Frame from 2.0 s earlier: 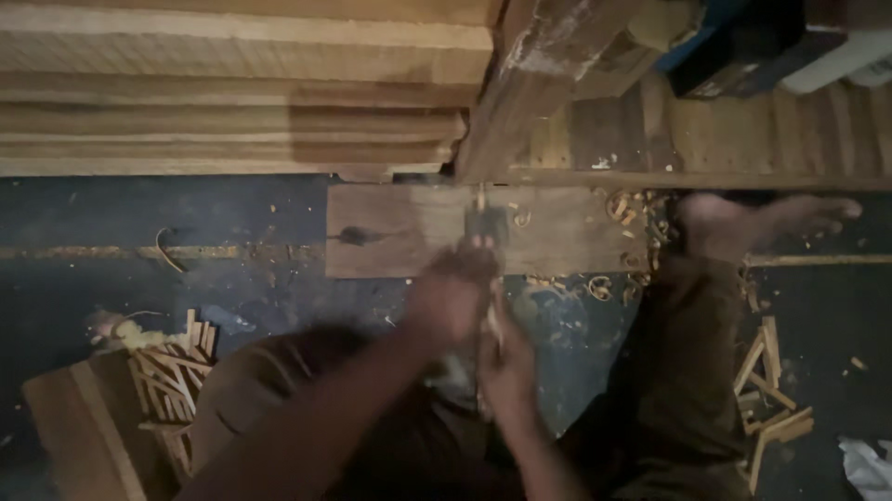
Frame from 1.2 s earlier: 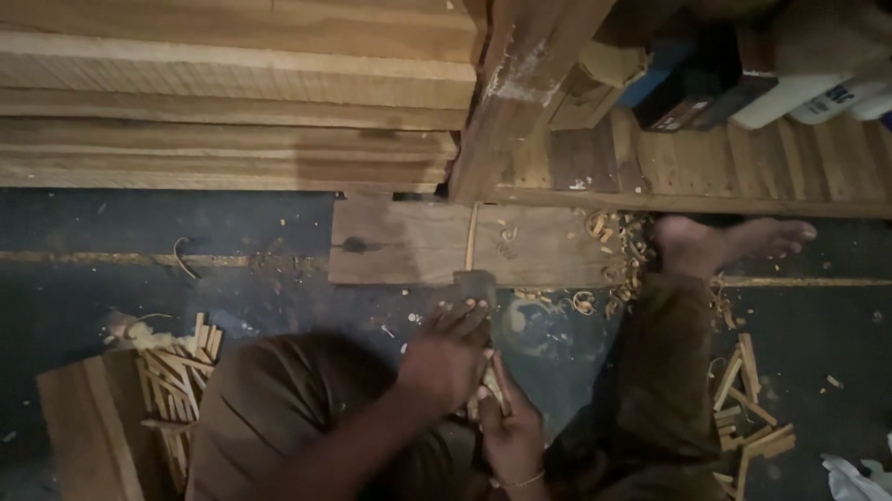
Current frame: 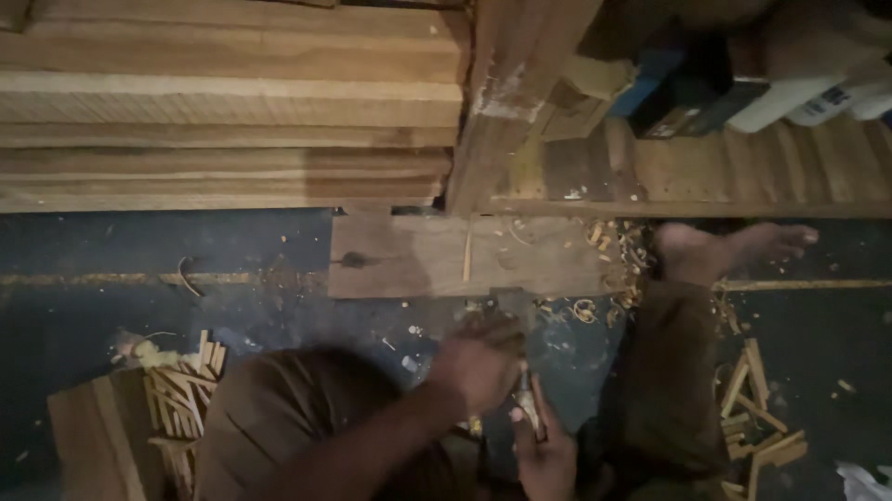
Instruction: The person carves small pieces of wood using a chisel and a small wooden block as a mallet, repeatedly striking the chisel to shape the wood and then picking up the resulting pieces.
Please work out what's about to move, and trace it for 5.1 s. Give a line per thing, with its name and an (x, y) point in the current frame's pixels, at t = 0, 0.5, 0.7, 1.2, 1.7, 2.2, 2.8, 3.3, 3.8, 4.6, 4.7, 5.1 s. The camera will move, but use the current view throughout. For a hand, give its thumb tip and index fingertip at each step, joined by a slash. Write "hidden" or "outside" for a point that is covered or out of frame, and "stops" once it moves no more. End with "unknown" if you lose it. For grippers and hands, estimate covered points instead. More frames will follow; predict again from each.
wide chisel with wooden handle: (521, 365) (537, 346) (540, 345) (496, 349) (492, 341) (486, 291) (537, 374) (535, 376) (531, 368) (617, 407) (666, 418) (801, 412)
thin tapered wooden peg: (467, 252) (465, 245) (466, 244) (471, 247) (473, 244) (473, 244) (473, 231) (489, 322) (489, 349) hidden hidden hidden
left hand: (514, 366)/(519, 337) (467, 259)/(453, 245) (463, 256)/(450, 244) (473, 247)/(445, 239) (493, 362)/(492, 322) (490, 288)/(490, 264) (474, 245)/(456, 239) (475, 309)/(486, 328) (475, 333)/(483, 345) (645, 286)/(625, 254) (726, 260)/(701, 257) (731, 226)/(805, 278)
right hand: (518, 410)/(536, 378) (528, 385)/(548, 359) (530, 383)/(552, 356) (499, 388)/(514, 358) (493, 390)/(506, 356) (480, 322)/(494, 288) (532, 402)/(551, 378) (560, 404)/(536, 387) (551, 395)/(534, 373) (611, 477)/(629, 415) (650, 493)/(673, 428) (761, 426)/(794, 433)

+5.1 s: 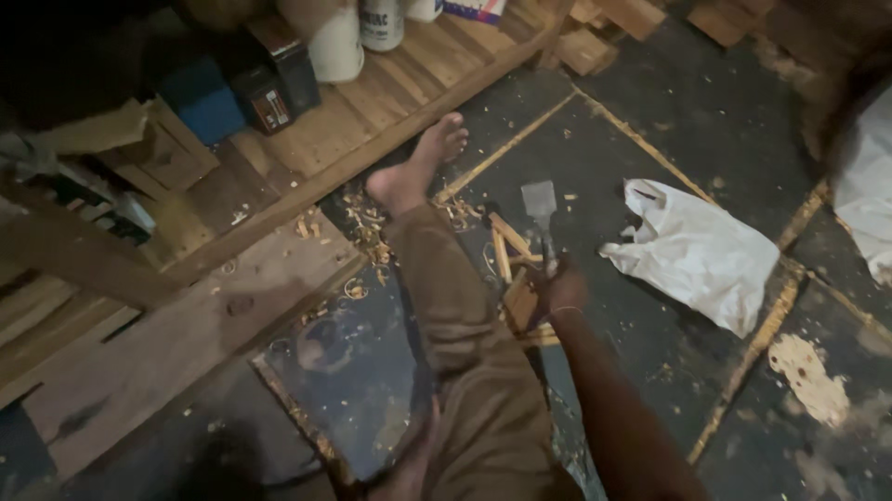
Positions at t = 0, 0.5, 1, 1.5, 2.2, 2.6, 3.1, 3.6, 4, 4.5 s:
wide chisel with wooden handle: (546, 242) (564, 225) (381, 356) (386, 350) (305, 342) (296, 366) (267, 380) (258, 381) (219, 324) (274, 392)
short square wooden stick: hidden (524, 232) (275, 375) (301, 290) (193, 302) (190, 308) stops
left hand: (382, 151)/(461, 153) (377, 272)/(345, 247) (298, 403)/(289, 390) (269, 312)/(268, 302) (199, 312)/(180, 318) (197, 317)/(180, 326) (191, 320)/(178, 328) (254, 389)/(239, 354) (215, 322)/(207, 300) (278, 395)/(257, 366)
right hand: (531, 272)/(555, 259) (535, 261)/(550, 252) (365, 416)/(371, 398) (378, 400)/(391, 387) (315, 390)/(330, 347) (310, 404)/(321, 363) (285, 419)/(289, 377) (286, 418)/(281, 376) (239, 355)/(241, 317) (296, 429)/(296, 387)

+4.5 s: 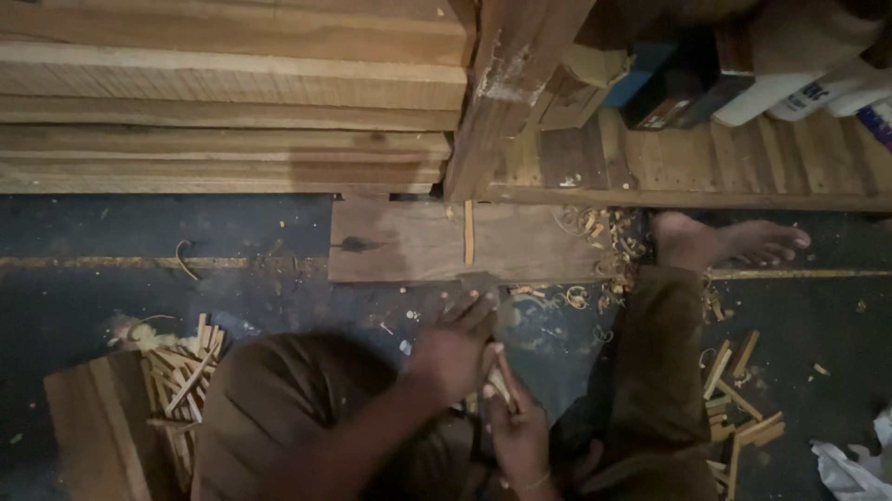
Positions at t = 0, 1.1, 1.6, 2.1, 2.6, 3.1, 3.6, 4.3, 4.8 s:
wide chisel with wooden handle: (489, 344) (495, 335) (482, 320) (476, 258) (542, 319) (543, 317) (504, 330) (483, 325) (482, 286)
left hand: (495, 351)/(489, 314) (491, 339)/(496, 303) (485, 321)/(485, 288) (480, 254)/(483, 224) (477, 233)/(456, 216) (471, 226)/(455, 219) (466, 225)/(442, 215) (467, 253)/(458, 237) (481, 289)/(482, 264)
right hand: (490, 388)/(502, 352) (492, 370)/(509, 336) (481, 356)/(495, 325) (474, 295)/(490, 261) (529, 353)/(551, 326) (523, 353)/(554, 322) (506, 369)/(524, 341) (486, 366)/(499, 335) (479, 329)/(490, 301)

